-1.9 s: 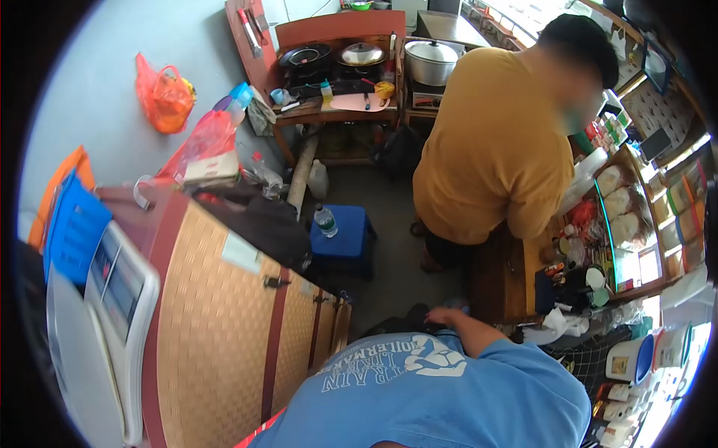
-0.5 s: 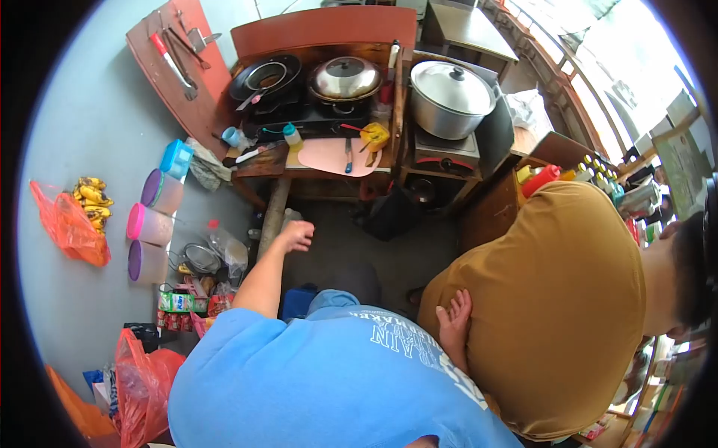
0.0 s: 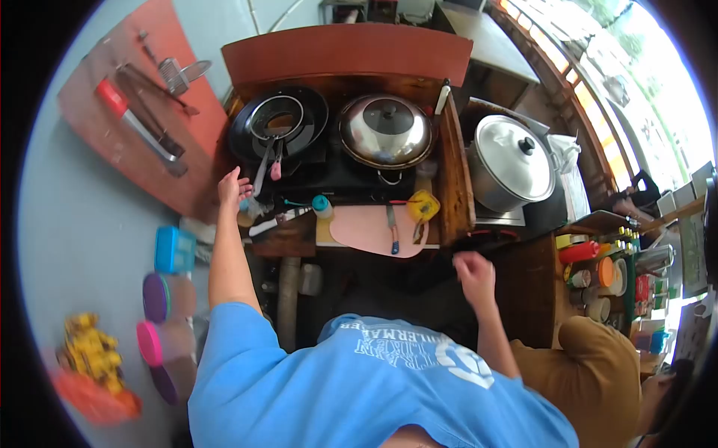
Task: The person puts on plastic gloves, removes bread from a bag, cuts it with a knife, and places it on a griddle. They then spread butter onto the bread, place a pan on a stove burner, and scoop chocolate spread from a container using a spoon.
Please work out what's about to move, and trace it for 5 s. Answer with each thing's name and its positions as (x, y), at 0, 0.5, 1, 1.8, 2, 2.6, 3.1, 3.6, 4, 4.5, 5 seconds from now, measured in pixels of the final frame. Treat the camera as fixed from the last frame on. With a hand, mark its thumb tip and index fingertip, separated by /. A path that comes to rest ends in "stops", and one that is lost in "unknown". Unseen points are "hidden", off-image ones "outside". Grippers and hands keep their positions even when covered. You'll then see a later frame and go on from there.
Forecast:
domed steel lid with black knob: (386, 129) (382, 128) (396, 85) (395, 86) (393, 97) (389, 116) stops
black frying pan with wire strainer: (278, 125) (281, 126) (292, 126) (368, 135) (373, 139) (382, 156) stops
left hand: (239, 166)/(243, 170) (253, 157)/(254, 161) (262, 159)/(261, 162) (346, 139)/(344, 142) (356, 137)/(357, 139) (295, 184)/(293, 191) (286, 199)/(279, 209) (277, 194)/(284, 202) stops
right hand: (457, 258)/(458, 256) (382, 107)/(394, 107) (411, 58)/(425, 63) (405, 56)/(417, 58) (398, 67)/(408, 67) (388, 86)/(398, 83) (388, 88)/(399, 81) (385, 82)/(403, 77) (436, 91)/(442, 96) (464, 132)/(459, 141) (475, 166)/(467, 177)

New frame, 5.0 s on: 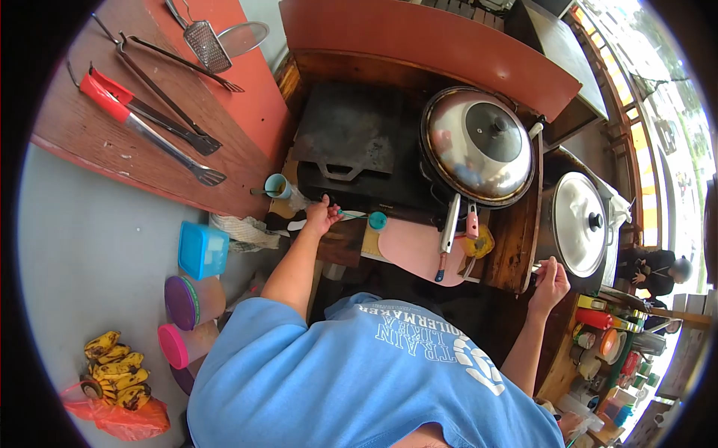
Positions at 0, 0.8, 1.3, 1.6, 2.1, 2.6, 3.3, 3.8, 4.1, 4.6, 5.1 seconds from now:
clear plastic glove: hidden hidden hidden (507, 204) (457, 243) (440, 253) (346, 307) (365, 309) (368, 305) (374, 302) (358, 315)
left hand: (326, 190)/(331, 200) (457, 286)/(458, 283) (493, 209)/(491, 204) (503, 220)/(503, 212) (455, 263)/(459, 260) (426, 276)/(431, 259) (331, 318)/(338, 312) (360, 312)/(365, 309) (367, 313)/(366, 308) (376, 310)/(366, 303) (358, 321)/(355, 316)
right hand: (555, 255)/(543, 260) (507, 317)/(504, 320) (481, 367)/(480, 366) (523, 385)/(520, 381) (502, 293)/(493, 289) (500, 348)/(494, 337) (419, 294)/(437, 284) (365, 317)/(360, 305) (371, 307)/(371, 300) (377, 304)/(375, 299) (361, 312)/(360, 310)

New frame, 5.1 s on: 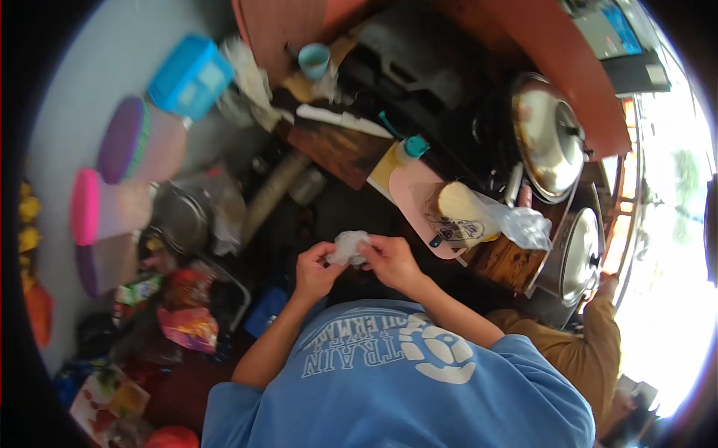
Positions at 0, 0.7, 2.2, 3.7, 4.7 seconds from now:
clear plastic glove: (350, 248) (579, 220) hidden hidden hidden
left hand: (345, 256)/(343, 248) (580, 226)/(591, 205) (593, 313)/(603, 315) (615, 378)/(622, 386) (626, 381)/(631, 380)
right hand: (360, 245)/(357, 243) (601, 263)/(602, 266) (622, 339)/(634, 299) (639, 354)/(650, 318) (662, 392)/(681, 346)

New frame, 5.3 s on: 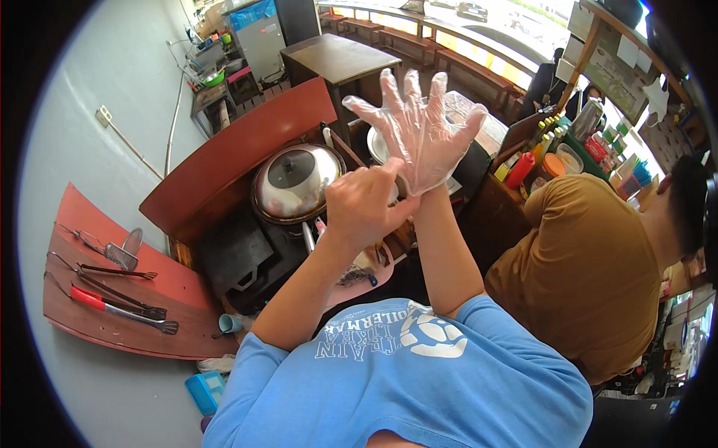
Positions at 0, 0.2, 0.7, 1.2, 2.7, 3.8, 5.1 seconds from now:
clear plastic glove: hidden hidden hidden (379, 200) (300, 197) (270, 231) (336, 215)
left hand: (403, 181)/(396, 180) (406, 193)/(401, 196) (403, 171)/(407, 158) (406, 197)/(405, 186) (286, 183)/(283, 167) (259, 238)/(259, 225) (283, 220)/(283, 222)
right hand: (485, 113)/(438, 69) (489, 105)/(459, 69) (394, 91)/(406, 63) (396, 89)/(442, 60) (352, 173)/(344, 161) (281, 222)/(281, 218) (380, 177)/(377, 169)

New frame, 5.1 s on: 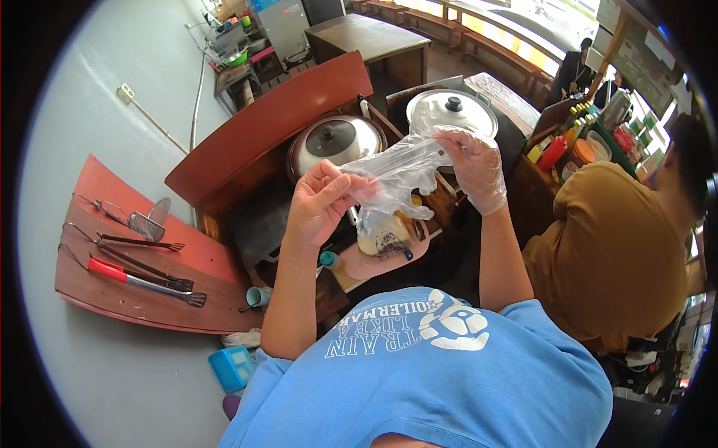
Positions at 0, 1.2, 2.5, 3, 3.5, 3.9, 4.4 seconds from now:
clear plastic glove: (398, 174) (405, 149) (331, 153) (316, 179) (313, 187) (342, 194) (345, 154)
left hand: (344, 176)/(343, 178) (389, 168)/(395, 155) (309, 162)/(329, 147) (303, 180)/(323, 166) (290, 186)/(307, 172) (341, 193)/(343, 181) (313, 166)/(358, 155)
right hand: (441, 139)/(438, 132) (432, 146)/(430, 159) (348, 201)/(345, 195) (331, 221)/(332, 212) (356, 188)/(366, 212) (361, 197)/(360, 217) (353, 207)/(350, 197)

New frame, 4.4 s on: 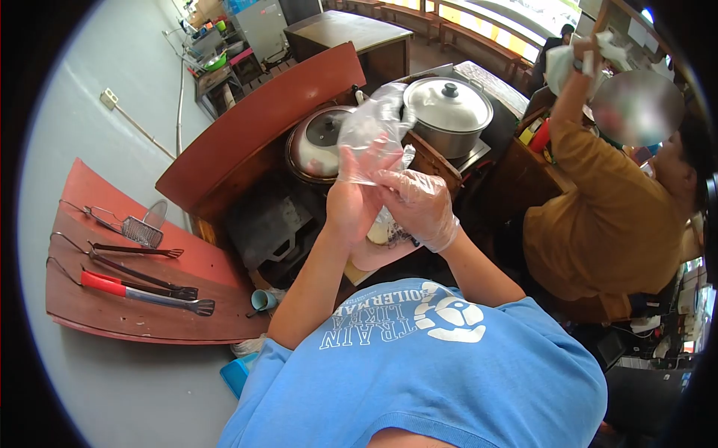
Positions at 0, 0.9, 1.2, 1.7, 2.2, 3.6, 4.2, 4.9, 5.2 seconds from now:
clear plastic glove: (374, 132) (368, 158) (419, 183) (461, 202) (449, 183) (388, 194) (338, 191) (309, 219) (269, 310)
left hand: (343, 144)/(383, 134) (326, 145)/(383, 133) (390, 164)/(433, 180) (457, 190)/(464, 203) (439, 170)/(446, 171) (379, 210)/(374, 199) (309, 201)/(344, 182) (307, 237)/(316, 221) (268, 326)/(256, 319)
right hand: (383, 186)/(382, 175) (376, 209)/(379, 203) (436, 224)/(437, 216) (475, 234)/(468, 249) (471, 226)/(477, 226) (399, 202)/(408, 226) (354, 245)/(360, 231) (322, 262)/(327, 259) (295, 332)/(292, 327)

